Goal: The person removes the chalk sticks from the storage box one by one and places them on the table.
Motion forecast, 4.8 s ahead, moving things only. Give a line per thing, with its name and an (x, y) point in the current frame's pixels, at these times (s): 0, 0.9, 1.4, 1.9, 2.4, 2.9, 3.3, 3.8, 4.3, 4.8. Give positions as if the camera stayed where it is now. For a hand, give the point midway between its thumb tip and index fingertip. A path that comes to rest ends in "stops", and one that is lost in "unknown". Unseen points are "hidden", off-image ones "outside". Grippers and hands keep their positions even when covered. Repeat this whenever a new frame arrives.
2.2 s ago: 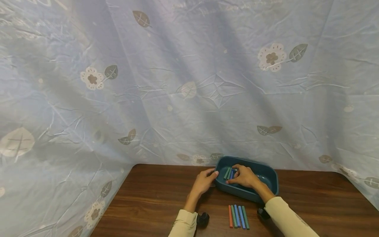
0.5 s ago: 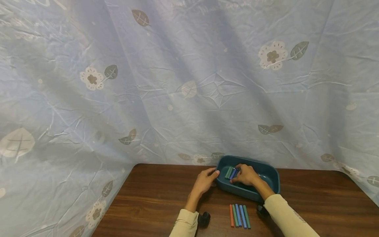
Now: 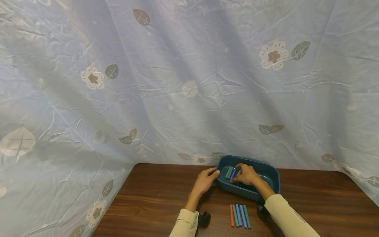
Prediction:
blue-violet chalk stick: (234, 173) (231, 171) (230, 172) (230, 177) (232, 182) (235, 190) (236, 195) (238, 201) (241, 205) (244, 207)
right hand: (232, 173) (229, 170) (229, 171) (230, 175) (231, 180) (233, 188) (234, 194) (236, 199) (239, 203) (243, 204)

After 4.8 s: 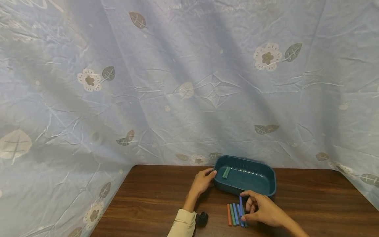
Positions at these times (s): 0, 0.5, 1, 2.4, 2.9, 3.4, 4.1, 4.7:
blue-violet chalk stick: (241, 206) (245, 209) (248, 212) (247, 215) stops
right hand: (240, 204) (244, 206) (246, 210) (246, 213) (245, 207) (242, 199) (237, 183) (231, 174)

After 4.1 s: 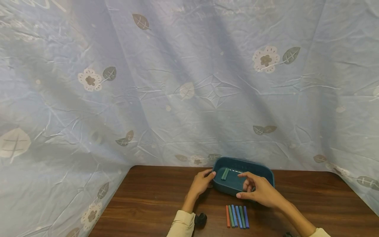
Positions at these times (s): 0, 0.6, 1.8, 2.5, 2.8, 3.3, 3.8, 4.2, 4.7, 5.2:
right hand: (236, 184) (230, 175) (228, 170) (225, 171) (224, 172) (223, 173) (224, 173) (225, 173) (226, 174) (229, 174)

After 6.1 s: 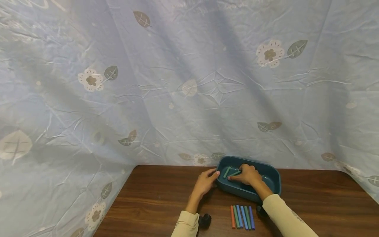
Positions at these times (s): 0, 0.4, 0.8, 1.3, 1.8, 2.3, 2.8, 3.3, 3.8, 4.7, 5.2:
teal-green chalk stick: (235, 174) (235, 174) (235, 174) (234, 174) (235, 172) (235, 171) (236, 169) (237, 168) (240, 171) (250, 193) (254, 206)
right hand: (234, 173) (234, 173) (234, 173) (233, 173) (233, 171) (234, 170) (235, 168) (235, 168) (238, 171) (250, 190) (253, 203)

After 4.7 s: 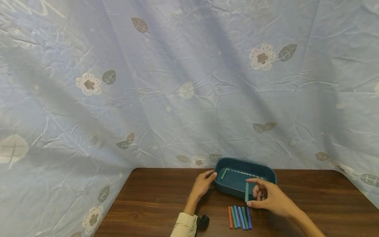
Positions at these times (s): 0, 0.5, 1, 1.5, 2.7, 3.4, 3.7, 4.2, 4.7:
teal-green chalk stick: (247, 192) (250, 205) (253, 213) (254, 217) stops
right hand: (246, 189) (250, 202) (252, 210) (253, 215) (249, 207) (243, 190) (239, 181) (233, 166) (230, 160)

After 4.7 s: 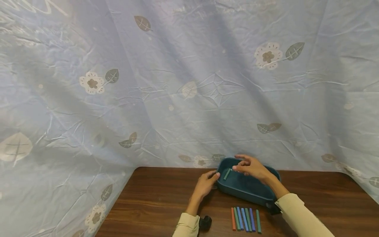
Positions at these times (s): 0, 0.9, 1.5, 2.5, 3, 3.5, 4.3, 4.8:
green chalk stick: (227, 174) (227, 174) (228, 173) (227, 173) (228, 172) (231, 167) (240, 170) (245, 182)
right hand: (233, 161) (226, 167) (227, 173) (227, 172) (228, 171) (231, 166) (241, 169) (245, 181)

